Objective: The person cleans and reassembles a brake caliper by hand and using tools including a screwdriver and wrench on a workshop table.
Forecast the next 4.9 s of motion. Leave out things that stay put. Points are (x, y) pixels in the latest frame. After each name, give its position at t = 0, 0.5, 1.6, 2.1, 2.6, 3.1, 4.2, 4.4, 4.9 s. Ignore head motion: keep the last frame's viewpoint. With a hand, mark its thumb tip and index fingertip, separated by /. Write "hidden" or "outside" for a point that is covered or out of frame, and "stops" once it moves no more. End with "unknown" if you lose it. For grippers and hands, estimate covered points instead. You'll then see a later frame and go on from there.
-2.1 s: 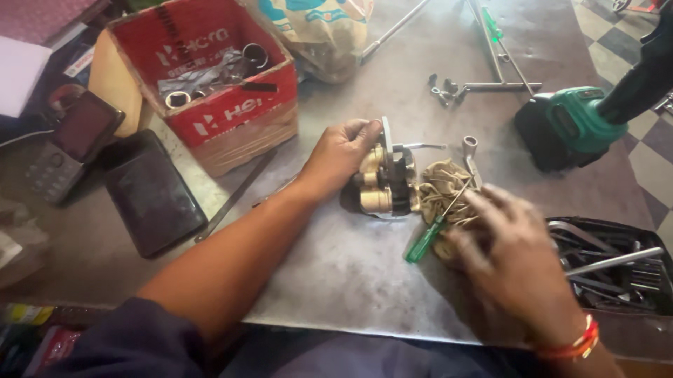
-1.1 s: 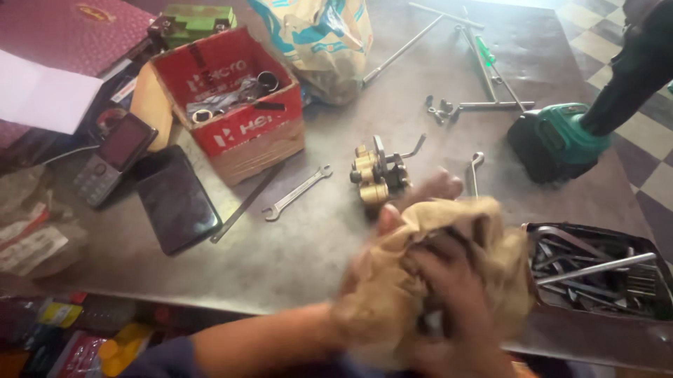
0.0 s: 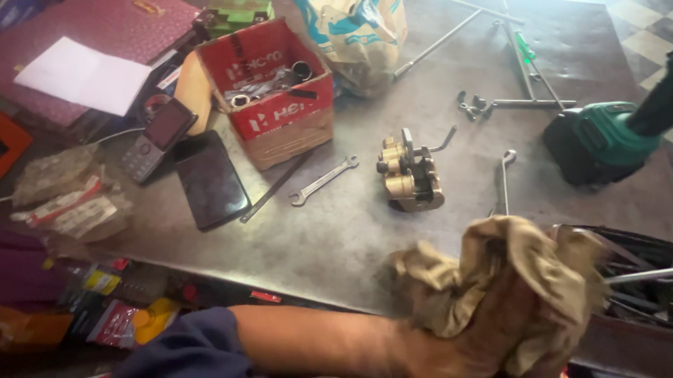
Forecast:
brass-coloured brake caliper: (409, 173) (409, 173) (409, 173) (409, 173) (409, 173) (416, 174) (428, 190) (419, 186) (411, 177)
tan cloth rag: (500, 289) (534, 280) (372, 242) (362, 234) (369, 233) (352, 249) (352, 249) (352, 249) (357, 264)
L-shaped steel hex key: (444, 145) (444, 145) (444, 145) (444, 145) (444, 145) (444, 145) (462, 162) (444, 156) (444, 149)
rectangular tin of hex keys: (626, 273) (626, 273) (626, 273) (618, 264) (612, 237) stops
left hand: (535, 353)/(548, 307) (474, 301)/(488, 264) (361, 251)/(367, 223) (381, 231)/(366, 185) (394, 224)/(377, 189) (435, 202)/(418, 126) (436, 221)/(420, 130) (413, 201)/(404, 125) (411, 188)/(392, 129)
right hand: (436, 153)/(443, 118) (472, 281)/(463, 235) (489, 278)/(502, 253) (594, 313)/outside (580, 289)/outside (507, 190)/(529, 150) (494, 151)/(481, 143) (454, 226)/(458, 205) (369, 294)/(361, 259)

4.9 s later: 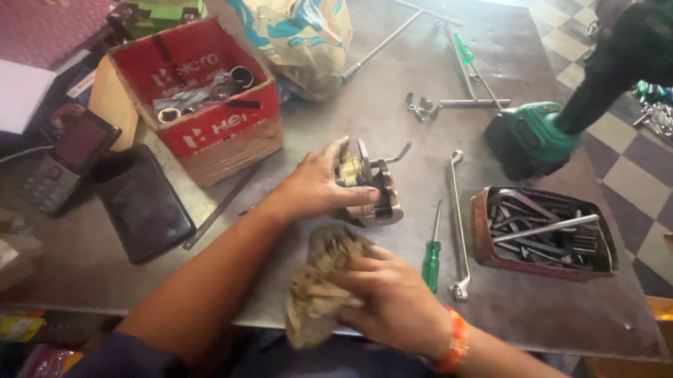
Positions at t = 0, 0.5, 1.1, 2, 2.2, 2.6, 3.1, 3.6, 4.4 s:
brass-coloured brake caliper: (370, 186) (378, 195) (382, 206) (289, 240) (312, 213) (364, 168) (366, 146) (353, 152) (335, 156)
tan cloth rag: (324, 283) (459, 211) (430, 250) (349, 200) (363, 157) (405, 212) (401, 175) (402, 148) (421, 132)
L-shaped steel hex key: (400, 156) (416, 171) hidden hidden hidden hidden hidden (373, 172) (372, 168)
left hand: (372, 199)/(348, 138) (383, 222)/(366, 162) (397, 238)/(374, 157) (363, 237)/(332, 195) (349, 252)/(320, 211) (379, 197)/(349, 167) (386, 173)/(353, 156) (366, 179)/(338, 160) (343, 160)/(319, 151)
right hand: (339, 316)/(328, 280) (496, 168)/(469, 152) (425, 198)/(421, 170) (363, 220)/(376, 220) (381, 175)/(389, 179) (394, 189)/(392, 210) (394, 169)/(380, 176) (409, 147)/(394, 153) (441, 144)/(449, 158)

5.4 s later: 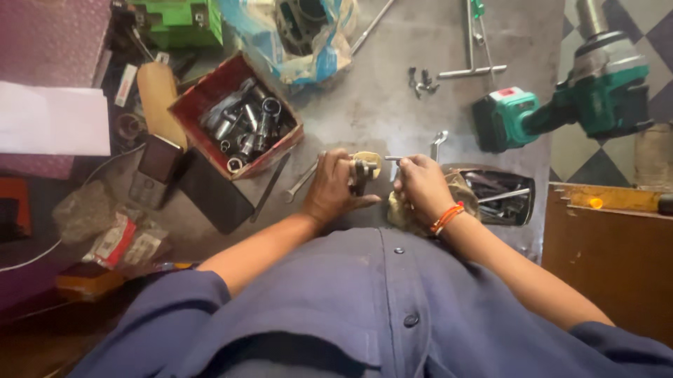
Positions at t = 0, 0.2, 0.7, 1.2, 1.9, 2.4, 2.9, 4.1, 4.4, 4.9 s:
tan cloth rag: (431, 205) (431, 205) (431, 205) (431, 205) (417, 189) (417, 197) (390, 211) (368, 201) (369, 209) (363, 201)
L-shaped steel hex key: (396, 160) (389, 166) (387, 165) (395, 176) (394, 163) (387, 161) (392, 166) (379, 175) (380, 181) (380, 184)
left hand: (376, 200)/(354, 166) (374, 197)/(361, 153) (380, 197)/(365, 155) (379, 199)/(366, 157) (374, 183)/(373, 153) (375, 194)/(368, 162) (383, 191)/(362, 163) (368, 190)/(355, 169) (357, 195)/(351, 177) (352, 191)/(349, 166)
right hand: (402, 159)/(395, 166) (398, 167)/(390, 173) (393, 166)/(387, 169) (393, 165)/(387, 172) (409, 204)/(416, 176) (437, 168)/(436, 163) (397, 189)/(403, 190) (381, 182)/(389, 194) (375, 193)/(384, 204) (377, 204)/(382, 207)

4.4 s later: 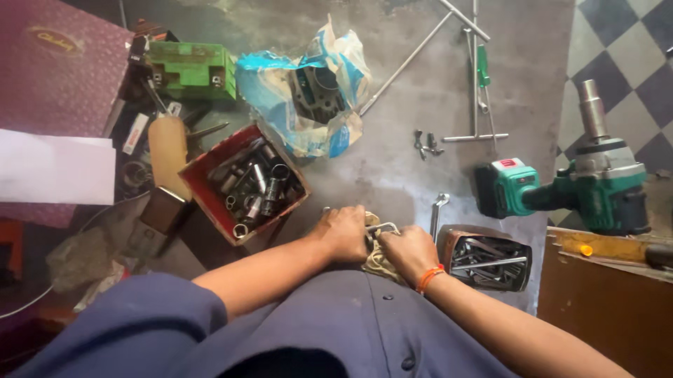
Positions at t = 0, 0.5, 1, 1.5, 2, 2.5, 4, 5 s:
brass-coloured brake caliper: (370, 229) (369, 221) (367, 217) (364, 212) (367, 220) (360, 217) (368, 212) (375, 210)
tan cloth rag: (381, 260) (376, 254) (372, 249) (368, 244) (373, 249) (367, 242) (375, 239) (386, 242)
L-shaped steel hex key: (390, 225) (390, 228) (387, 220) (381, 219) (386, 222) (376, 214) (387, 212) (394, 207)
left hand: (369, 244)/(362, 223) (364, 238)/(361, 211) (374, 236)/(368, 211) (370, 235)/(366, 207) (372, 242)/(363, 212) (370, 234)/(360, 211) (369, 225)/(367, 205) (381, 227)/(372, 198)
right hand: (385, 238)/(393, 247) (387, 249)/(392, 252) (384, 230)/(389, 243) (376, 234)/(381, 240) (382, 240)/(387, 242) (376, 224)/(382, 233) (383, 230)/(391, 233) (394, 219)/(389, 216)

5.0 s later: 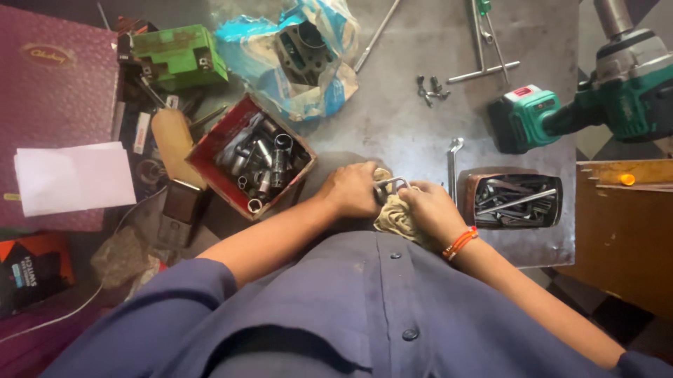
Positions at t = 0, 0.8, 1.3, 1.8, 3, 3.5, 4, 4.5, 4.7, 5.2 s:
tan cloth rag: (397, 217) (408, 216) (413, 216) (421, 226) (408, 227) (413, 233) (410, 237) (399, 232) (388, 224) (388, 226)
L-shaped steel hex key: (401, 181) (405, 179) (408, 179) (408, 179) (403, 180) (410, 187) (410, 191) (405, 188) (397, 181) (392, 179)
left hand: (390, 202)/(377, 175) (372, 197)/(372, 161) (384, 210)/(371, 158) (401, 212)/(390, 174) (399, 211)/(375, 183) (399, 209)/(380, 187) (395, 207)/(382, 184) (392, 207)/(377, 179) (393, 200)/(374, 178) (381, 210)/(364, 176)
right hand: (403, 192)/(398, 191) (410, 188)/(399, 193) (414, 187)/(402, 191) (421, 203)/(419, 211) (388, 202)/(409, 204) (415, 216)/(417, 215) (411, 215)/(414, 219) (403, 211)/(411, 215) (394, 209)/(400, 208) (395, 204)/(399, 202)

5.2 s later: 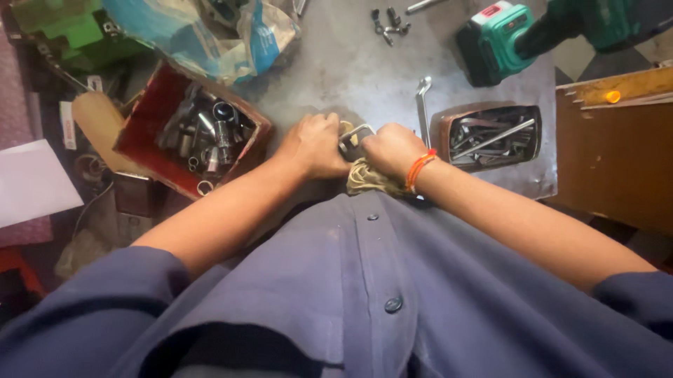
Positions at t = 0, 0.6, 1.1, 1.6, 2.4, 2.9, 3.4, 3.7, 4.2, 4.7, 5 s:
brass-coloured brake caliper: (349, 142) (342, 132) (346, 150) (357, 148) (341, 132) (365, 146) (339, 131) (338, 144) (372, 170) (378, 183) (371, 180)
tan cloth rag: (370, 180) (360, 171) (365, 195) (371, 184) (424, 137) (415, 126) stops
L-shaped steel hex key: (366, 127) (364, 122) (370, 143) (371, 141) (370, 125) (399, 135) (384, 104) (396, 136) (418, 192) (421, 212) (405, 211)
left hand: (357, 165)/(333, 129) (358, 152)/(336, 116) (352, 162)/(333, 112) (373, 166)/(349, 140) (361, 159)/(358, 116) (387, 166)/(383, 116) (365, 147)/(338, 117) (352, 146)/(343, 114) (380, 181)/(369, 148) (388, 194)/(378, 158) (379, 193)/(371, 153)
right hand: (373, 155)/(377, 152) (365, 157)/(369, 154) (373, 164)/(378, 174) (367, 150)/(383, 157) (455, 116)/(450, 98) (375, 175)/(375, 147) (379, 169)/(374, 146) (371, 155)/(383, 142) (416, 186)/(414, 196) (428, 207)/(418, 219) (414, 204)/(408, 215)

